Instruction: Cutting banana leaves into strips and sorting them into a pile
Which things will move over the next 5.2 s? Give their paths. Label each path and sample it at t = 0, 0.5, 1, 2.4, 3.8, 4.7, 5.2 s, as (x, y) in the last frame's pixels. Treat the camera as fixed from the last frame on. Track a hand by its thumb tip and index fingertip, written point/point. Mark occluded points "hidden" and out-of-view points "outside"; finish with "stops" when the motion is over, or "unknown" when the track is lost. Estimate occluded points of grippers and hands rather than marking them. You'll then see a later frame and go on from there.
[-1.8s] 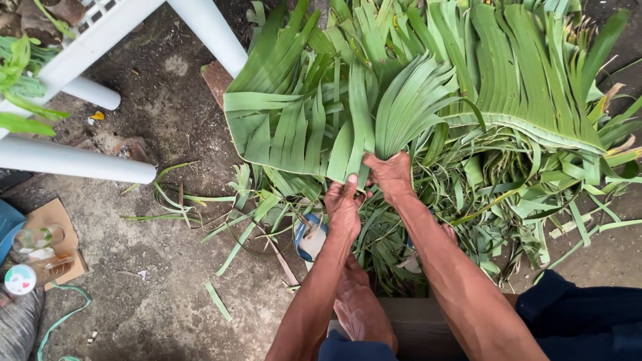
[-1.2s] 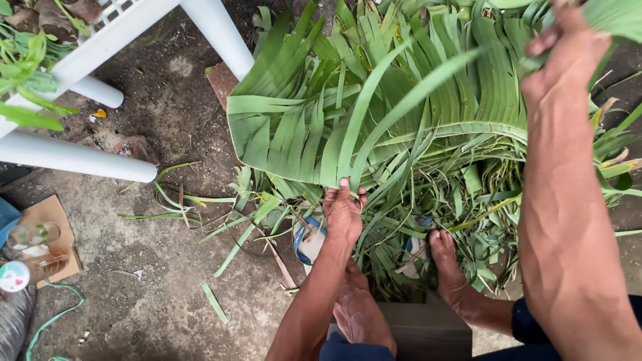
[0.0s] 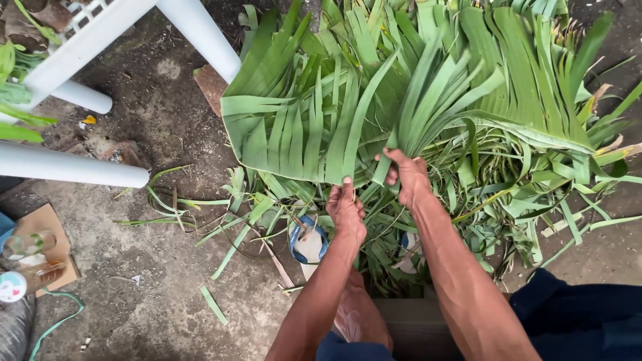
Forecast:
bundle of banana leaf strips: (431, 102) (456, 115) (424, 102) (459, 95) (408, 105) (410, 110) (404, 114)
left hand: (347, 179)/(349, 190) (352, 174)/(355, 179) (363, 182)/(366, 186) (342, 177)/(351, 179) (360, 177)/(367, 187) (346, 171)/(347, 176) (352, 172)/(347, 181)
right hand: (386, 147)/(386, 157) (416, 133)/(412, 139) (383, 166)/(379, 163) (414, 124)/(398, 133) (365, 157)/(372, 170) (367, 161)/(370, 157) (366, 170)/(368, 166)

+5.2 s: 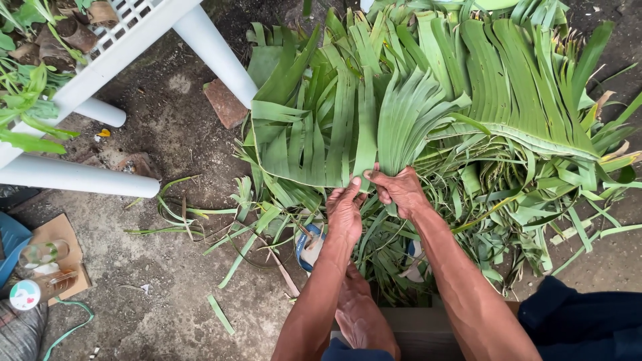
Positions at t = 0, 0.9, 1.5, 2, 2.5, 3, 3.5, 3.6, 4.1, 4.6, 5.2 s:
bundle of banana leaf strips: (407, 122) (408, 118) (480, 89) (420, 114) (420, 114) (421, 118) (426, 120) (425, 122) (418, 121) (431, 115) (418, 120)
left hand: (356, 179)/(351, 188) (355, 182)/(353, 187) (346, 189)/(349, 188) (353, 175)/(360, 181) (363, 185)/(359, 201) (369, 190)/(362, 205) (364, 191)/(357, 203) (363, 190)/(357, 202) (359, 187)/(361, 200) (362, 190)/(362, 203) (359, 184)/(362, 193)
right hand: (369, 176)/(372, 173) (390, 153)/(384, 149) (418, 131)/(410, 146) (378, 157)/(387, 173) (382, 168)/(382, 174) (391, 157)/(380, 173) (375, 162)/(374, 180) (373, 164)/(375, 180) (368, 169)/(376, 178) (389, 139)/(386, 152) (377, 157)/(371, 164)

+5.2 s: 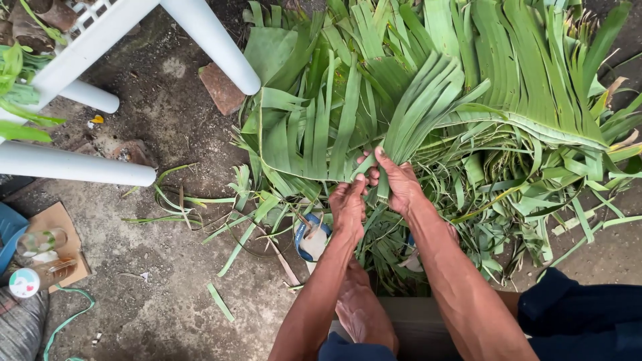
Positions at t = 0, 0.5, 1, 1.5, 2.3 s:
bundle of banana leaf strips: (419, 110) (415, 103) (442, 122) (413, 115) (588, 76)
left hand: (358, 176)/(361, 186) (364, 177)/(374, 184) (324, 178)/(344, 174) (346, 186)/(363, 194) (336, 172)/(340, 175)
right hand: (376, 149)/(370, 156) (375, 140)/(371, 159) (402, 128)/(390, 150) (367, 160)/(370, 178) (549, 74)/(542, 81)

